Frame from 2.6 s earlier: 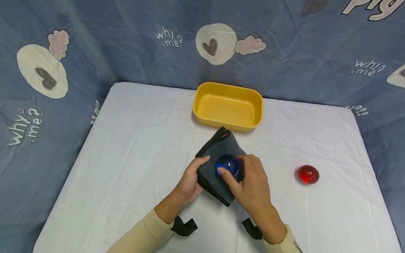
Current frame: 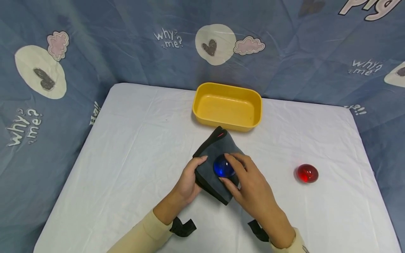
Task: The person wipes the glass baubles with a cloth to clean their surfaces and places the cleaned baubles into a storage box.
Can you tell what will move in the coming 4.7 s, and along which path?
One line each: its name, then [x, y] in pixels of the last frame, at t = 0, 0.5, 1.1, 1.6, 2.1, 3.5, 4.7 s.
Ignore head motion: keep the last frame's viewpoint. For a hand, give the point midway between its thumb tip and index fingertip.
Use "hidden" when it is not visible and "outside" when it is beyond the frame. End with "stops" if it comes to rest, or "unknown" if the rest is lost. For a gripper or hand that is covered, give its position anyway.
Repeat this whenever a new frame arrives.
dark grey folded cloth: [218, 165] [219, 166] [218, 164] [218, 166] [220, 168] [220, 169] [221, 173]

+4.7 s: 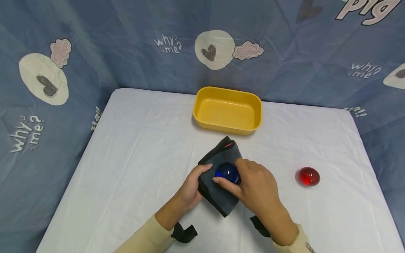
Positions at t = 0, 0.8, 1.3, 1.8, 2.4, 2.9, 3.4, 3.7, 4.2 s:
blue glass bauble: [227, 174] [221, 172] [220, 174] [217, 174] [218, 173] stops
dark grey folded cloth: [221, 176] [218, 172] [217, 173] [217, 172] [216, 173] [216, 173] [216, 171] [216, 173] [212, 173]
left hand: [211, 163] [205, 161] [204, 161] [204, 161] [204, 162] [204, 160] [204, 160] [204, 161] [200, 161]
right hand: [220, 177] [212, 173] [212, 172] [207, 173] [209, 172] [211, 170] [208, 173] [210, 173] [215, 165]

